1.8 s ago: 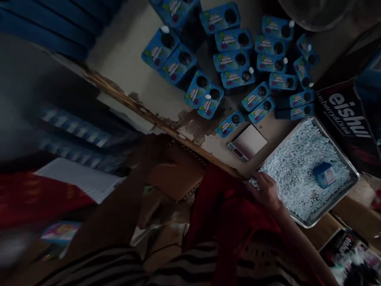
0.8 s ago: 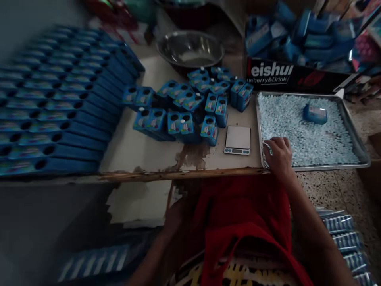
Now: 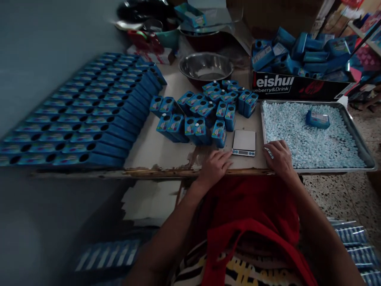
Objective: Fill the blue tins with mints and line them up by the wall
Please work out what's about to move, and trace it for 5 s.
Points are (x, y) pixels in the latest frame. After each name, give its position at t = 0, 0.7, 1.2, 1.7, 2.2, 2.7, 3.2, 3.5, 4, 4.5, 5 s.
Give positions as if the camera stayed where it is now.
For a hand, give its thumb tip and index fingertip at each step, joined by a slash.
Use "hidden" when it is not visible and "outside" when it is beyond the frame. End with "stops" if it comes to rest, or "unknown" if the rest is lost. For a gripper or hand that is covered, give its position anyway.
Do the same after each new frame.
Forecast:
blue mint tin: (219, 133) (219, 133) (219, 133) (219, 133) (219, 133) (219, 134) (219, 132) (220, 131) (240, 122) (246, 131) (244, 133)
left hand: (231, 162)/(233, 153) (230, 162)/(234, 155) (230, 162)/(234, 154) (230, 162)/(236, 153) (229, 160)/(235, 153) (218, 144)/(209, 135) (223, 137)/(216, 126) (222, 136)/(216, 120) (243, 123)/(240, 110) (245, 135)/(246, 122) (228, 136)/(226, 130)
right hand: (264, 149)/(262, 148) (266, 147)/(264, 146) (266, 148)/(265, 147) (265, 149)/(265, 147) (266, 147)/(266, 146) (273, 145)/(277, 135) (277, 146)/(280, 148) (297, 117)/(299, 123) (311, 116)/(315, 113) (313, 116)/(313, 116) (316, 110)/(315, 116)

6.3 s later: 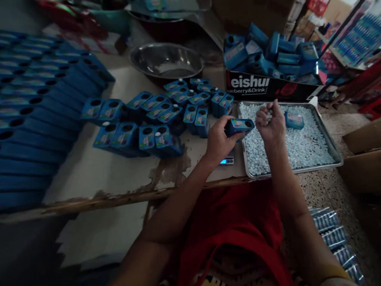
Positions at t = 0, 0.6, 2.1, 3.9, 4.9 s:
blue mint tin: (240, 126) (250, 130) (215, 142) outside hidden
blue mint tin: (202, 121) (202, 121) (202, 121) (208, 125) (217, 135)
left hand: (242, 135)/(235, 122) (253, 137)/(248, 125) (210, 139)/(198, 123) outside unknown
right hand: (273, 93)/(267, 111) (292, 95)/(270, 113) (255, 137)/(259, 135) (213, 116)/(209, 117) (224, 134)/(223, 137)

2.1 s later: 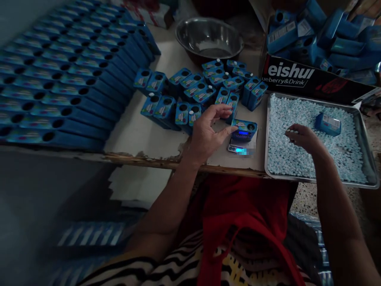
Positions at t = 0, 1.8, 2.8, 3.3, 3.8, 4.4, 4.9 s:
blue mint tin: (243, 131) outside hidden hidden hidden hidden hidden
blue mint tin: (232, 103) (236, 113) (244, 125) (244, 130) (244, 130) (244, 130) (260, 124)
handful of pale mints: hidden hidden hidden hidden hidden (310, 133) (311, 124)
left hand: (239, 127)/(231, 108) outside unknown
right hand: (281, 134)/(285, 133) (243, 104)/(237, 105) (252, 125)/(250, 128) (271, 137)/(272, 138) (280, 162)/(276, 153) (313, 120)/(296, 122) (326, 109)/(307, 108)

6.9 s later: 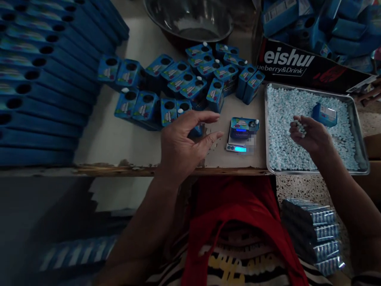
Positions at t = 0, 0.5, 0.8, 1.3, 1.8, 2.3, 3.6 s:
blue mint tin: (244, 129) (244, 129) (243, 127) (257, 123) (301, 111) (249, 126) (246, 127)
handful of pale mints: (301, 129) (287, 128) (273, 122) (280, 127) (287, 132) (292, 137) hidden
left hand: (224, 131)/(220, 119) (237, 137)/(226, 110) (245, 135)/(234, 113) (255, 130)/(258, 118) (297, 130)/(301, 139) (254, 130)/(242, 115) (218, 140)/(213, 122)
right hand: (295, 120)/(297, 118) (281, 115)/(286, 122) (266, 116)/(268, 117) (279, 113)/(276, 118) (299, 124)/(291, 129) (288, 127)/(289, 127) (263, 121)/(257, 123)

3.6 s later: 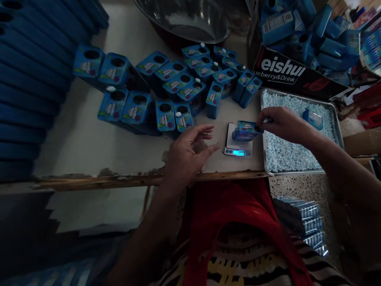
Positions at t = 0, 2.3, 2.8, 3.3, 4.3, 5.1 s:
blue mint tin: (251, 91) hidden (243, 133) stops

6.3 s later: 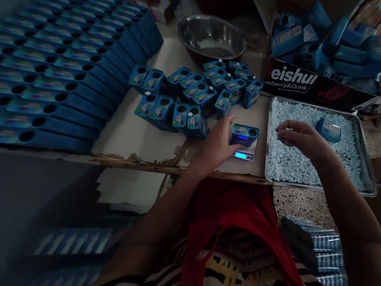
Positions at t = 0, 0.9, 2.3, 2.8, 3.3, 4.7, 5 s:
blue mint tin: (244, 135) (244, 135) (59, 126) (81, 134) (103, 142) stops
blue mint tin: (252, 93) (252, 93) (259, 111) (247, 136) stops
left hand: (240, 146)/(237, 117) (229, 142)/(226, 114) (60, 125)/(67, 118) unknown
right hand: (276, 132)/(277, 132) (292, 123)/(296, 122) (270, 116)/(273, 118) (257, 141)/(258, 142) (276, 139)/(280, 140) (261, 128)/(254, 135) (261, 129)/(254, 136)

